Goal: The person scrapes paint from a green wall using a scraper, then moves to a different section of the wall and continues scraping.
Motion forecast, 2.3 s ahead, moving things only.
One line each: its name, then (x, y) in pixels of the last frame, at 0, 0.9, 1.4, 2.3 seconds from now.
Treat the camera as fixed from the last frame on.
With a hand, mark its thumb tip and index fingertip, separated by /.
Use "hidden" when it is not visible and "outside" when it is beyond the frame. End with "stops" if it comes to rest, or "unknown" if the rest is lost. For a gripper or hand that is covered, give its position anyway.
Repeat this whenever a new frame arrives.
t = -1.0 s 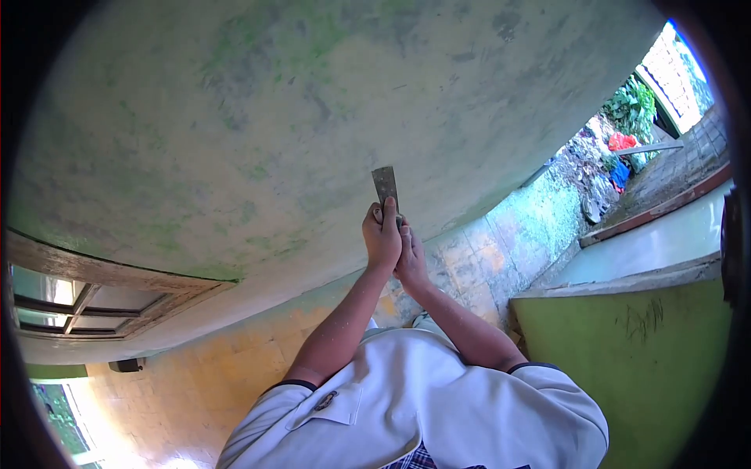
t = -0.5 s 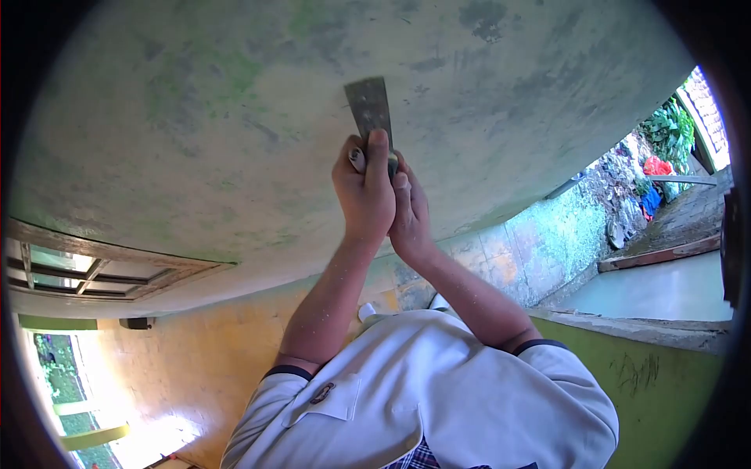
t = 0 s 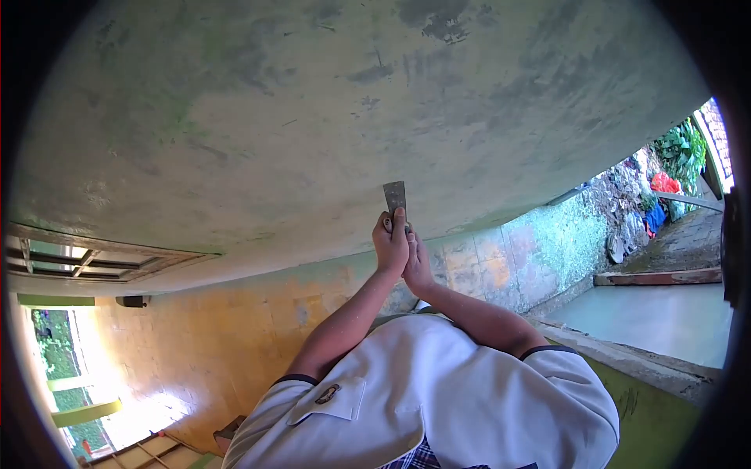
metal paint scraper: (397, 206) (422, 206) (434, 168) (400, 177)
left hand: (402, 210)/(397, 230) (427, 210)/(422, 229) (437, 172)/(430, 193) (403, 185)/(397, 211)
right hand: (409, 235)/(397, 226) (434, 235)/(420, 232) (442, 199)/(424, 195) (413, 212)/(396, 203)

